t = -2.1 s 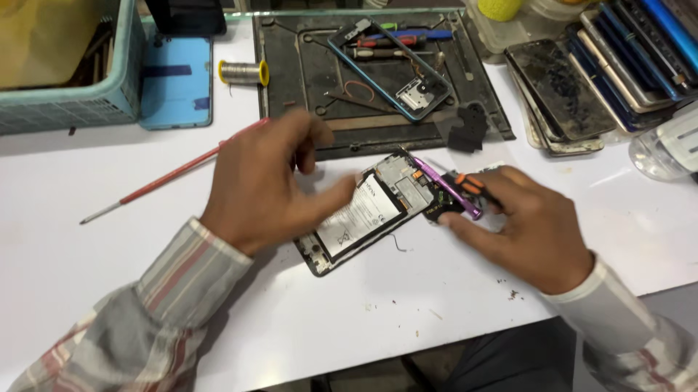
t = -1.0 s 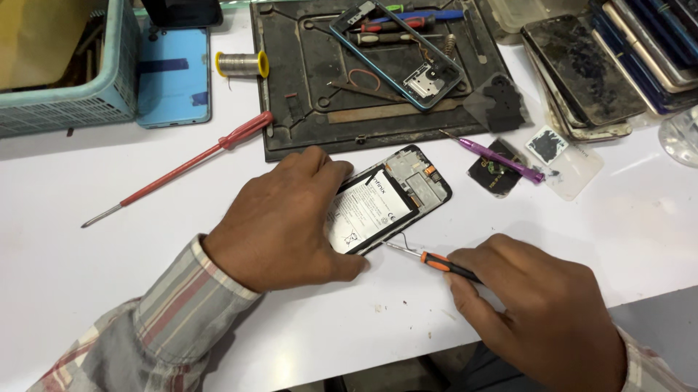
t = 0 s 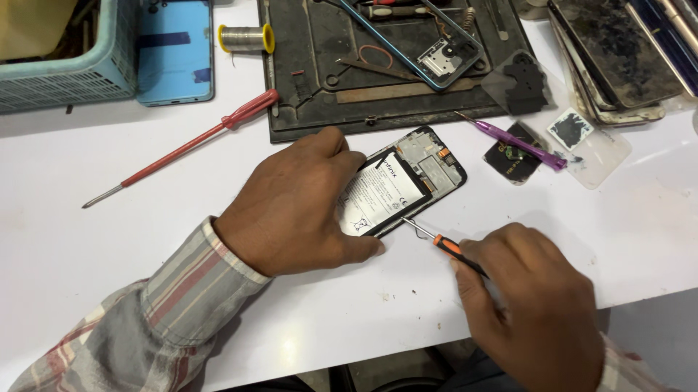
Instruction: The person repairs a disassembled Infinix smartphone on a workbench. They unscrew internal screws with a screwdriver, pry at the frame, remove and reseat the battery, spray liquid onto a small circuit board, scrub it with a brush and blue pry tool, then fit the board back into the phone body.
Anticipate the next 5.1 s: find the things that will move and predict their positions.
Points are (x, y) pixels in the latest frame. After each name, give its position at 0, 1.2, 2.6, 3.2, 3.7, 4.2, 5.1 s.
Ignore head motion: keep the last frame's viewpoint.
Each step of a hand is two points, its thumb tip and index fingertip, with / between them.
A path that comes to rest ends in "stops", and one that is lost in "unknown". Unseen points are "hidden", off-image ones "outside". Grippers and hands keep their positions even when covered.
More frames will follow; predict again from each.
opened Infinix phone body with battery: (393, 187) (395, 187) (418, 179) (434, 180) (437, 185) (434, 183) (446, 188)
orange and black screwdriver: (456, 252) (524, 168) (531, 251) (534, 237) (508, 242) (490, 245) (518, 249)
left hand: (368, 251)/(348, 178) (356, 240)/(344, 175) (393, 255)/(386, 192) (404, 257)/(389, 163) (404, 263)/(390, 166) (409, 259)/(391, 166) (408, 267)/(402, 164)
right hand: (461, 267)/(465, 251) (477, 186)/(501, 157) (518, 264)/(513, 225) (542, 260)/(534, 222) (524, 270)/(509, 236) (536, 290)/(519, 250) (528, 271)/(514, 241)

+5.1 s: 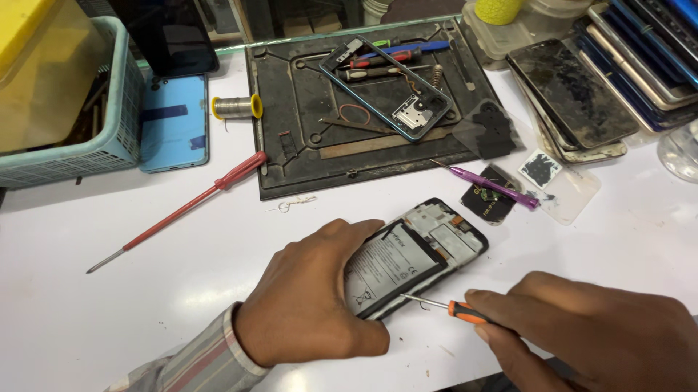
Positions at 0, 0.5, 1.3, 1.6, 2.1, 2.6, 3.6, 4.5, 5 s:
opened Infinix phone body with battery: (406, 261) (413, 249) (422, 217) (407, 179) (411, 179) (402, 176) (378, 196) (370, 198) (362, 197)
orange and black screwdriver: (471, 314) (563, 287) (512, 257) (495, 242) (465, 213) (429, 180) (429, 180) (429, 180) hidden
left hand: (375, 336)/(372, 235) (377, 325)/(386, 214) (390, 310)/(388, 189) (395, 277)/(368, 147) (395, 199)/(371, 133) (390, 201)/(375, 147) (367, 215)/(353, 189) (366, 216)/(349, 191) (364, 207)/(338, 199)
right hand: (487, 330)/(473, 302) (555, 294)/(552, 271) (486, 248)/(492, 229) (469, 235)/(454, 218) (447, 213)/(424, 221) (414, 261)/(415, 189) (435, 250)/(416, 203) (422, 249)/(400, 207) (411, 232)/(402, 209)

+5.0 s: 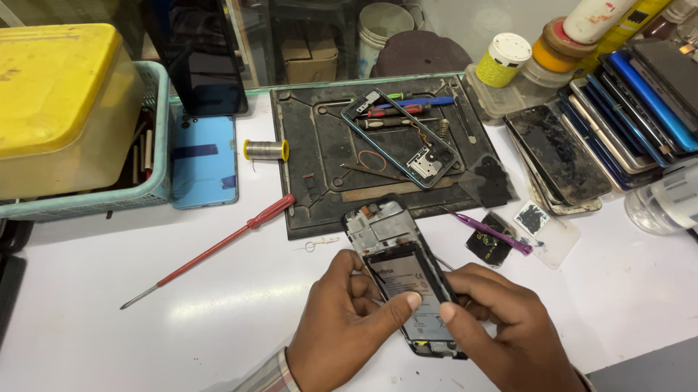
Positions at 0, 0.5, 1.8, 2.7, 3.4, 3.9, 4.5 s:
opened Infinix phone body with battery: (406, 279) (414, 283) (450, 297) (443, 290) (445, 295) (430, 292) (426, 295)
left hand: (414, 296)/(385, 278) (412, 306)/(394, 270) (421, 335)/(423, 292) (409, 311)/(420, 275) (401, 294)/(407, 296) (393, 288)/(400, 288) (390, 276)/(399, 279)
right hand: (445, 311)/(434, 286) (458, 299)/(447, 289) (488, 277)/(471, 281) (487, 280)/(468, 281) (478, 309)/(479, 294) (485, 303)/(469, 286) (479, 298)/(460, 282)

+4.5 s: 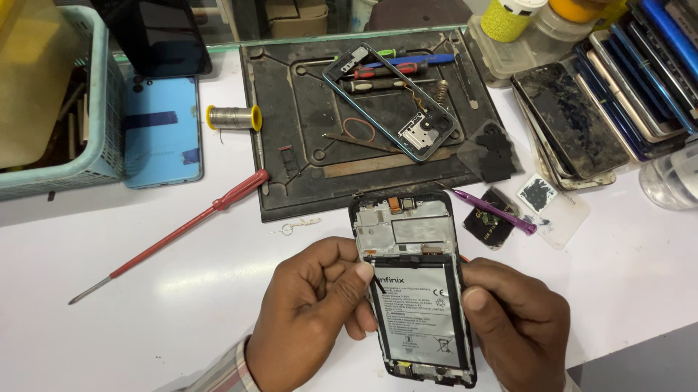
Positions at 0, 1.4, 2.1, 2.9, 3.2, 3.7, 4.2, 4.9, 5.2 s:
opened Infinix phone body with battery: (412, 289) (401, 294) (398, 300) (398, 301) (395, 299) (394, 305) (392, 307) (395, 309) (385, 301)
left hand: (368, 267)/(381, 269) (380, 311)/(368, 305) (381, 318)/(356, 325) (380, 316)/(366, 313) (374, 314)/(371, 300) (374, 313)/(374, 297) (376, 309)/(366, 306) (380, 300)/(384, 261) (381, 315)/(376, 254)
right hand: (476, 292)/(453, 272) (447, 269)/(443, 249) (443, 270)/(441, 253) (443, 274)/(441, 250) (435, 278)/(434, 251) (434, 281)/(434, 251) (433, 282)/(431, 253) (447, 277)/(439, 253) (437, 284)/(439, 265)

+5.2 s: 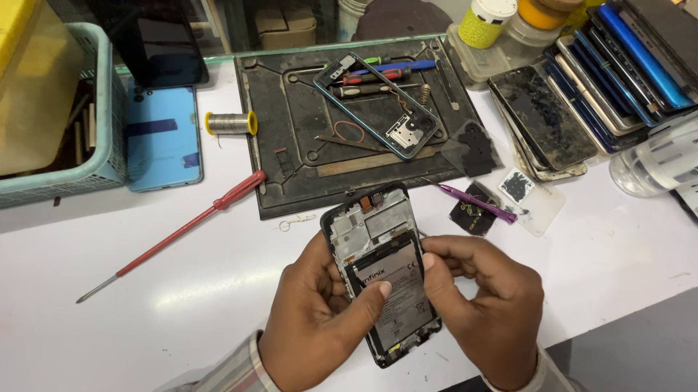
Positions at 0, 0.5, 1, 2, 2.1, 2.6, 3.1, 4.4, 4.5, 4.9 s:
opened Infinix phone body with battery: (384, 277) (385, 274) (391, 274) (384, 282) (380, 282) (372, 275) (379, 278) (392, 290) (392, 287) (392, 283)
left hand: (381, 286)/(374, 235) (395, 331)/(380, 254) (384, 321)/(369, 251) (380, 315)/(362, 252) (374, 310)/(357, 252) (372, 296)/(347, 241) (371, 282)/(349, 225) (386, 293)/(370, 227) (383, 289)/(369, 228) (371, 273)/(355, 216)
right hand: (429, 259)/(431, 243) (420, 263)/(430, 259) (420, 272)/(431, 266) (425, 266)/(424, 264) (425, 263)/(423, 264) (412, 276)/(422, 258) (434, 273)/(417, 256) (438, 247)/(423, 269) (451, 247)/(426, 265) (441, 243)/(410, 254)

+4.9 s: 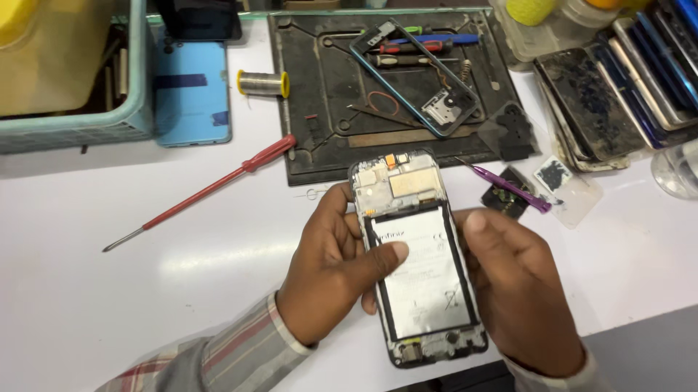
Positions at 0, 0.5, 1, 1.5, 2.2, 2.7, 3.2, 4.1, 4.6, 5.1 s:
opened Infinix phone body with battery: (419, 259) (423, 225) (416, 217) (397, 210) (399, 218) (397, 218) (396, 214) (401, 215) (404, 215) (398, 213)
left hand: (402, 246)/(387, 189) (405, 247)/(410, 223) (403, 249)/(405, 223) (394, 243)/(394, 217) (397, 249)/(396, 231) (393, 249)/(395, 231) (388, 232)/(393, 228) (394, 239)/(399, 228) stops
right hand: (472, 224)/(437, 233) (468, 228)/(438, 228) (447, 235)/(431, 236) (415, 279)/(409, 260) (410, 279)/(419, 268) (412, 277)/(422, 266) (407, 283)/(401, 260) (430, 260)/(431, 256) (448, 251)/(445, 245) (410, 282)/(402, 256)

